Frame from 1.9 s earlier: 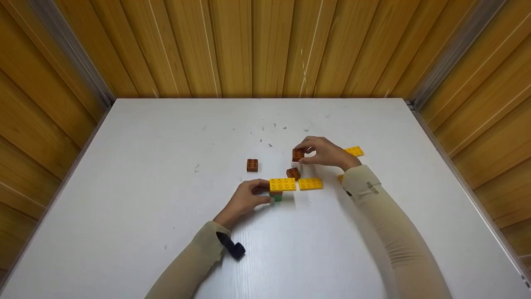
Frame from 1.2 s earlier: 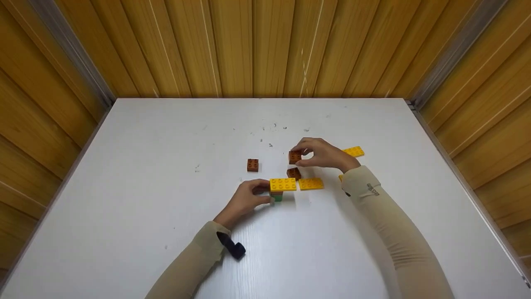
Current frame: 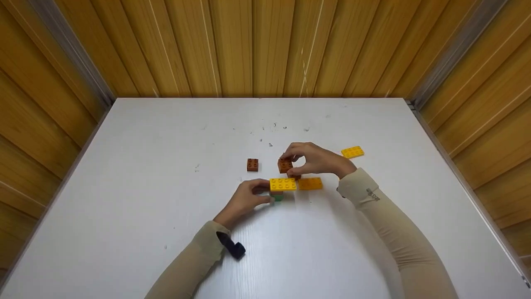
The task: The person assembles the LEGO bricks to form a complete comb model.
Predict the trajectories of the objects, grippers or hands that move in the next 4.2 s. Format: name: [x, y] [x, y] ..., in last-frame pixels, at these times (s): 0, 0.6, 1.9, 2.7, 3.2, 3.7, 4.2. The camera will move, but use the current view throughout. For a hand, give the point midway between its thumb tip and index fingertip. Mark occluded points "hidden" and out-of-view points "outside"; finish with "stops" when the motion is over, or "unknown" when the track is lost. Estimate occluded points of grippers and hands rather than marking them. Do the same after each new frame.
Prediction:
brown square LEGO brick: [285, 166] [281, 170] [277, 180] stops
right hand: [289, 171] [286, 177] [283, 187] stops

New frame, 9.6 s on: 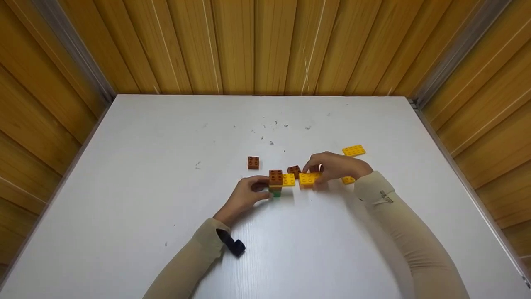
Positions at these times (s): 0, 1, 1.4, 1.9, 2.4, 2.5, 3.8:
yellow rectangular LEGO plate: [310, 179] [307, 171] [305, 168] [300, 167] [295, 168] [294, 168] [282, 173]
right hand: [314, 183] [310, 175] [307, 173] [303, 172] [298, 173] [297, 174] [285, 178]

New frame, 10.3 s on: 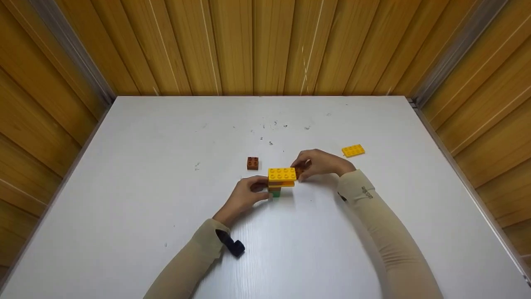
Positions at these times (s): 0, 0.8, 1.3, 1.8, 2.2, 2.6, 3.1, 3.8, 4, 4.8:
brown square LEGO brick: [299, 171] [305, 167] [305, 162] [303, 158] [299, 157] [294, 158] [288, 161] [281, 165] [279, 166] [276, 169]
right hand: [300, 178] [307, 170] [307, 166] [304, 163] [301, 162] [296, 163] [290, 165] [283, 171] [282, 172] [279, 175]

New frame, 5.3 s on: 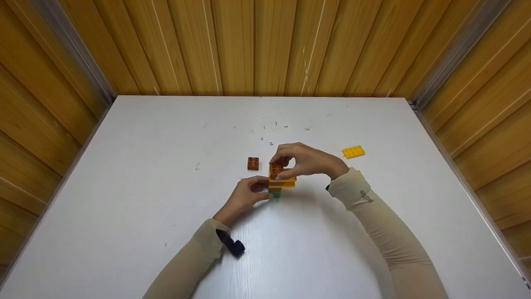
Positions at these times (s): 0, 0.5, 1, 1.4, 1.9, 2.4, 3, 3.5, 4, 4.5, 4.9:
right hand: [279, 176] [280, 176] [280, 177] [280, 178] [280, 178] [279, 178] [284, 173] [295, 166] [308, 160] [323, 154] [336, 152]

